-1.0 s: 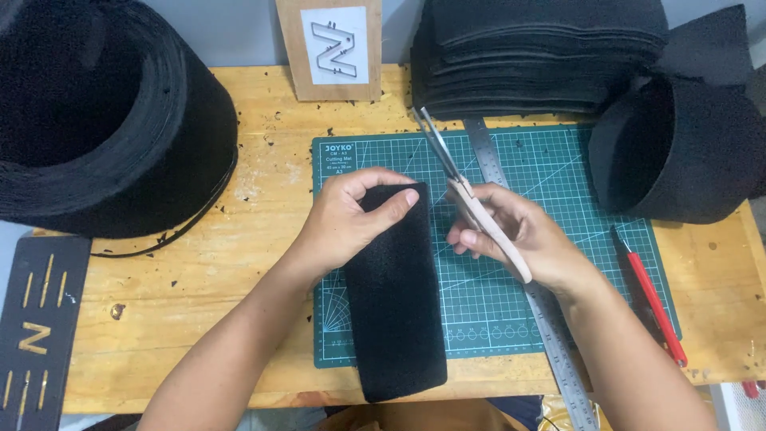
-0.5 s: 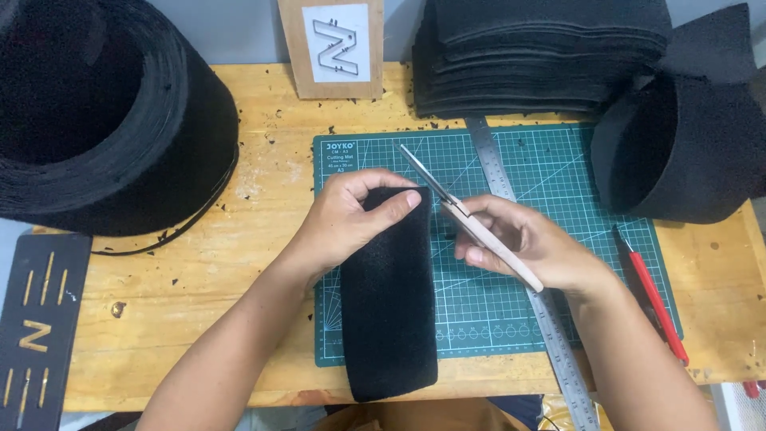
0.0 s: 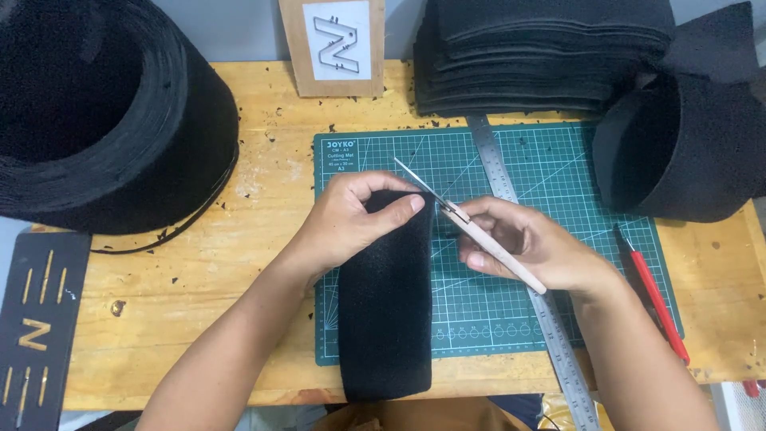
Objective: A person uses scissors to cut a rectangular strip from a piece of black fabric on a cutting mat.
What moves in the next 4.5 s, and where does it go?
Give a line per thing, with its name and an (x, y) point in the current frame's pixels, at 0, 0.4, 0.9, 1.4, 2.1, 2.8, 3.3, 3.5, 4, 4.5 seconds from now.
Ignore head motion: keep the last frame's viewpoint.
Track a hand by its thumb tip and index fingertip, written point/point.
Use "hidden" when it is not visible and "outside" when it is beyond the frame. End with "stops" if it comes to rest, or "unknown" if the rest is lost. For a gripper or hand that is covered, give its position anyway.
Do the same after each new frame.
rectangular black fabric strip: (385, 293) (383, 295) (381, 296) (380, 296) (414, 245) (412, 223) (396, 178) (397, 172) (410, 195) (454, 152)
scissors with beige handles: (470, 227) (470, 229) (468, 230) (470, 232) (463, 192) (469, 197) (486, 214) stops
left hand: (419, 199)/(425, 191) (421, 203)/(426, 196) (419, 201)/(427, 195) (420, 207)/(426, 199) (385, 154)/(389, 138) (357, 139)/(359, 113) (318, 114)/(317, 86) (317, 116)/(318, 87) (338, 134)/(340, 105) (345, 123)/(340, 106)
right hand: (467, 265)/(444, 224) (466, 267)/(443, 225) (462, 268)/(443, 223) (463, 268)/(438, 228) (468, 238)/(477, 178) (477, 221)/(476, 193) (497, 220)/(491, 206) (498, 213)/(492, 204) (483, 225)/(477, 190) (537, 153)/(558, 143)

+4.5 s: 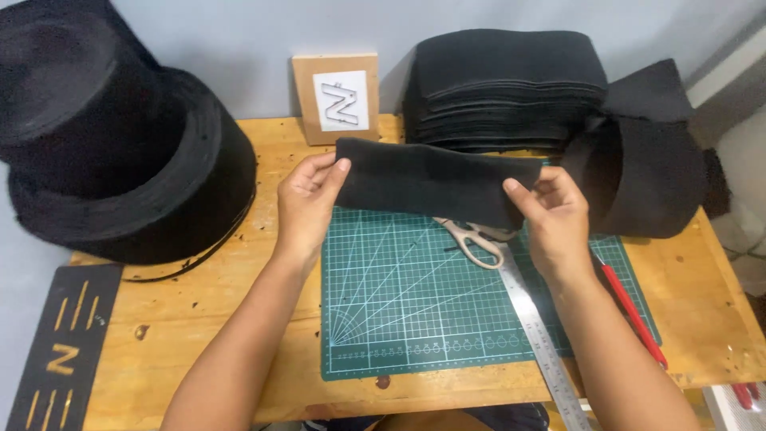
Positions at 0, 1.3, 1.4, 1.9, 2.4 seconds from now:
rectangular black fabric strip: (436, 183) (448, 183) (448, 181) (493, 119) (522, 44)
left hand: (346, 162)/(342, 150) (353, 173)/(355, 166) (353, 172)/(354, 165) (388, 112)/(390, 108) (432, 33)/(432, 35)
right hand: (505, 183)/(522, 174) (542, 169)/(549, 157) (542, 167)/(548, 156) (606, 93)/(613, 86) (622, 19)/(626, 16)

